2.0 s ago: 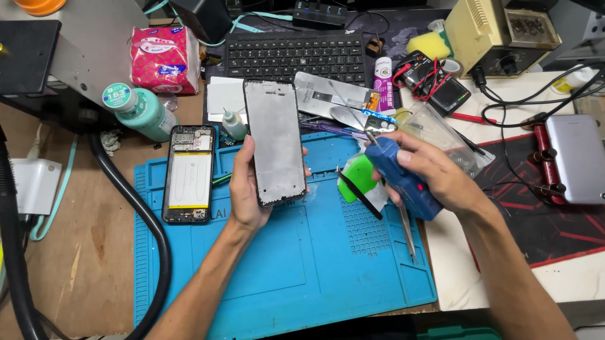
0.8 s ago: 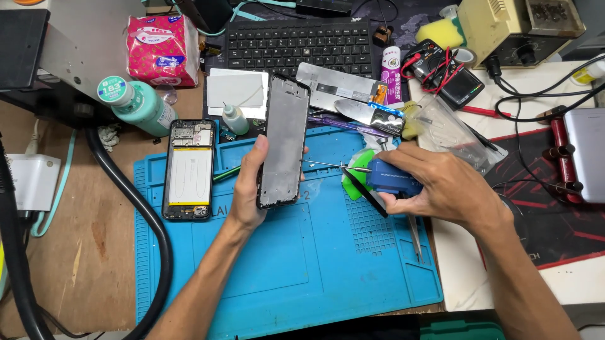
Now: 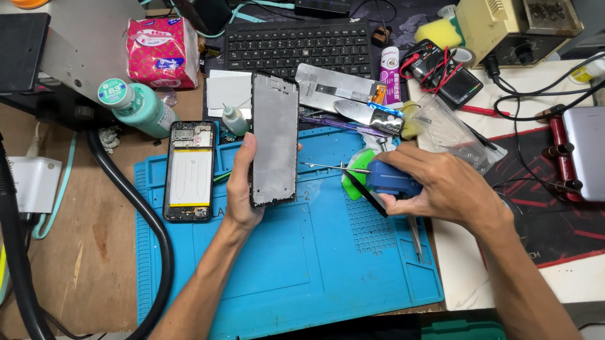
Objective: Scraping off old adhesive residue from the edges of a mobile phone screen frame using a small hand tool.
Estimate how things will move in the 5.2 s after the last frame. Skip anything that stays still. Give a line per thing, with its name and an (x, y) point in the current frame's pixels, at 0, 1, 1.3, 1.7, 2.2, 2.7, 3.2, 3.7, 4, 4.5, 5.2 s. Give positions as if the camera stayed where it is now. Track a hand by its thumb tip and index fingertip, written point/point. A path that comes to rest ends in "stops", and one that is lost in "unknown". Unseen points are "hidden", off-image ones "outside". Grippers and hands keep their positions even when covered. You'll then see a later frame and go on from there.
gray phone screen frame with black edges: (275, 139) (281, 141) (283, 142) (283, 142) (282, 143) (288, 145) (344, 188) (362, 208) (380, 207) (386, 207) (398, 207)
blue electric glue remover tool: (394, 178) (392, 178) (392, 179) (392, 178) (392, 181) (392, 177) (387, 204) (406, 212) (420, 208) (424, 209) (437, 214)
left hand: (249, 136)/(292, 130) (259, 141)/(304, 149) (263, 143)/(304, 150) (265, 143)/(304, 151) (262, 143)/(301, 144) (276, 144)/(308, 146) (346, 200)/(342, 153) (320, 182)/(316, 177) (314, 185)/(309, 182) (315, 192)/(311, 195) (327, 212)/(309, 213)
right hand: (380, 199)/(379, 158) (377, 200)/(376, 158) (377, 202)/(377, 158) (378, 200)/(379, 157) (377, 201)/(379, 160) (382, 192)/(372, 162) (372, 197)/(349, 188) (377, 213)/(365, 205) (397, 229)/(380, 201) (407, 232)/(387, 202) (425, 244)/(397, 210)

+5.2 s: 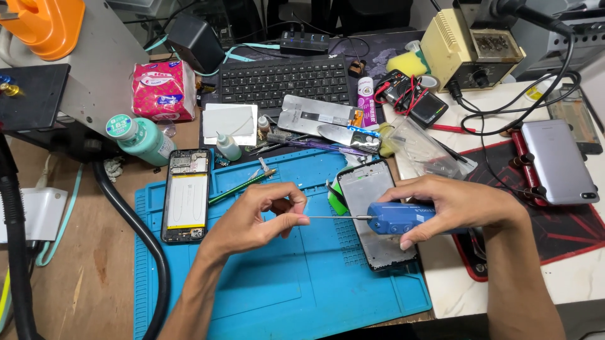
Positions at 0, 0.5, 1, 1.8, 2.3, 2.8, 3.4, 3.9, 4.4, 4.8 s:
left hand: (310, 220)/(294, 221) (309, 231)/(293, 230) (306, 238)/(290, 237) (317, 212)/(311, 213) (308, 211)/(296, 211) (307, 217)/(293, 222) (309, 222)/(298, 228) (306, 202)/(304, 206) (315, 216)/(307, 210) (314, 215)/(303, 215)
right hand: (402, 246)/(377, 218) (406, 252)/(375, 218) (406, 257)/(375, 226) (388, 241)/(372, 218) (387, 242)/(371, 219) (396, 249)/(376, 221) (409, 252)/(384, 221) (395, 237)/(376, 210) (394, 239)/(378, 218) (393, 242)/(379, 223)

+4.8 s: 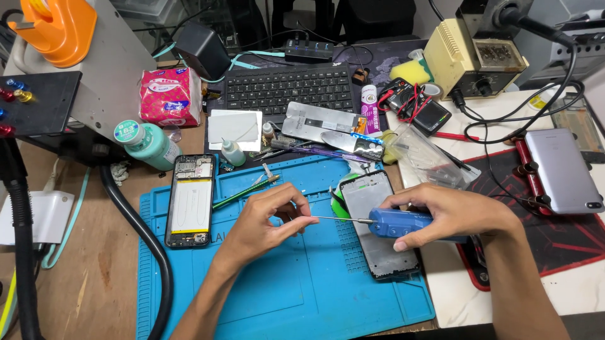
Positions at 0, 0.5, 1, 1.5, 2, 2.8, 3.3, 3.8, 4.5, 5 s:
gray phone screen frame with black edges: (380, 225) (384, 227) (391, 229) (394, 235) (399, 215) (369, 198) (336, 212) (241, 167) (217, 179) (217, 184)
blue electric glue remover tool: (411, 226) (415, 228) (422, 230) (425, 238) (437, 215) (404, 206) (370, 212) (365, 195) (355, 202) (356, 202)
left hand: (317, 220)/(306, 220) (317, 224)/(304, 229) (319, 232)/(306, 238) (319, 245)/(303, 248) (288, 224)/(277, 230) (288, 178)/(295, 169) (343, 228)/(351, 208) (277, 181)/(278, 152) (269, 182)/(267, 156) (268, 177)/(276, 155)
right hand: (395, 248)/(381, 229) (403, 252)/(385, 229) (416, 258)/(391, 229) (424, 265)/(393, 228) (433, 244)/(403, 212) (384, 220)/(375, 199) (355, 227)/(343, 202) (349, 202)/(342, 182) (338, 216)/(343, 184) (339, 216)/(343, 183)

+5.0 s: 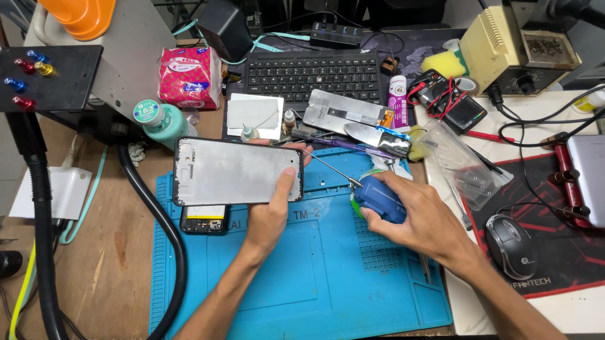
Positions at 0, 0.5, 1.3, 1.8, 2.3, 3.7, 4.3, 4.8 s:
gray phone screen frame with black edges: (239, 172) (256, 145) (265, 146) (262, 147) (267, 145) (277, 146) stops
blue electric glue remover tool: (382, 200) (392, 198) (392, 206) (393, 208) (390, 204) (388, 207) stops
left hand: (292, 168)/(301, 145) (290, 166)/(297, 140) (293, 167)/(303, 144) (289, 169)/(301, 144) (290, 172)/(303, 160) (294, 174)/(307, 172) stops
right hand: (363, 213)/(368, 180) (382, 214)/(382, 181) (379, 220)/(377, 189) (381, 222)/(379, 190) (377, 220)/(375, 188) (374, 226)/(373, 194) stops

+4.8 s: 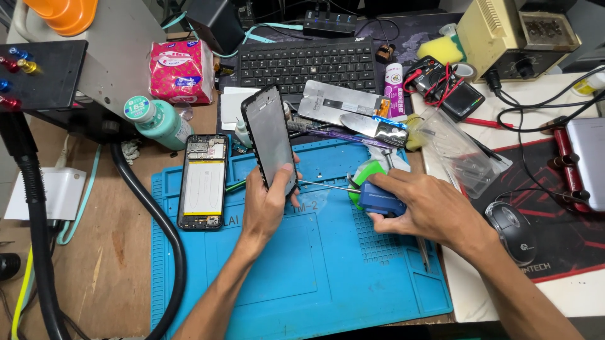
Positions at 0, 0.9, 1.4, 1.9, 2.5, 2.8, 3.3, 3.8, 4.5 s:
left hand: (288, 168)/(301, 167) (287, 168)/(300, 166) (287, 167)/(301, 165) (287, 166)/(300, 165) (287, 166)/(300, 163) (287, 166)/(301, 164) (286, 165)/(301, 157) (286, 166)/(298, 146) (297, 165)/(313, 172)

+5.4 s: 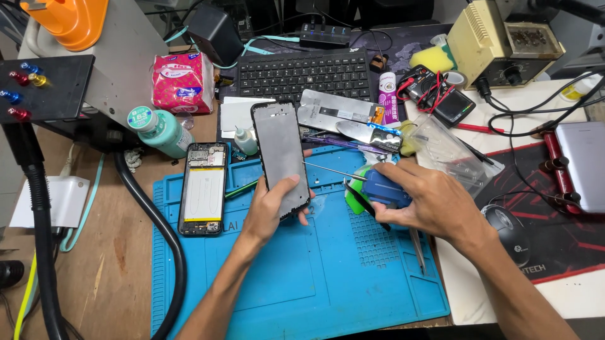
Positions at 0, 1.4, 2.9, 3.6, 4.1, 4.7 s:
gray phone screen frame with black edges: (281, 159) (284, 159) (280, 160) (268, 153) (287, 160) (281, 168)
blue electric glue remover tool: (388, 189) (389, 189) (386, 190) (379, 197) (388, 178) (393, 172)
left hand: (302, 170)/(316, 196) (305, 172)/(314, 194) (300, 170)/(310, 196) (289, 168)/(302, 189) (309, 178)/(319, 184) (283, 160)/(313, 164)
right hand: (373, 205)/(375, 173) (374, 204)/(375, 173) (373, 206)/(374, 176) (367, 213)/(367, 182) (369, 194)/(374, 161) (375, 185)/(383, 149)

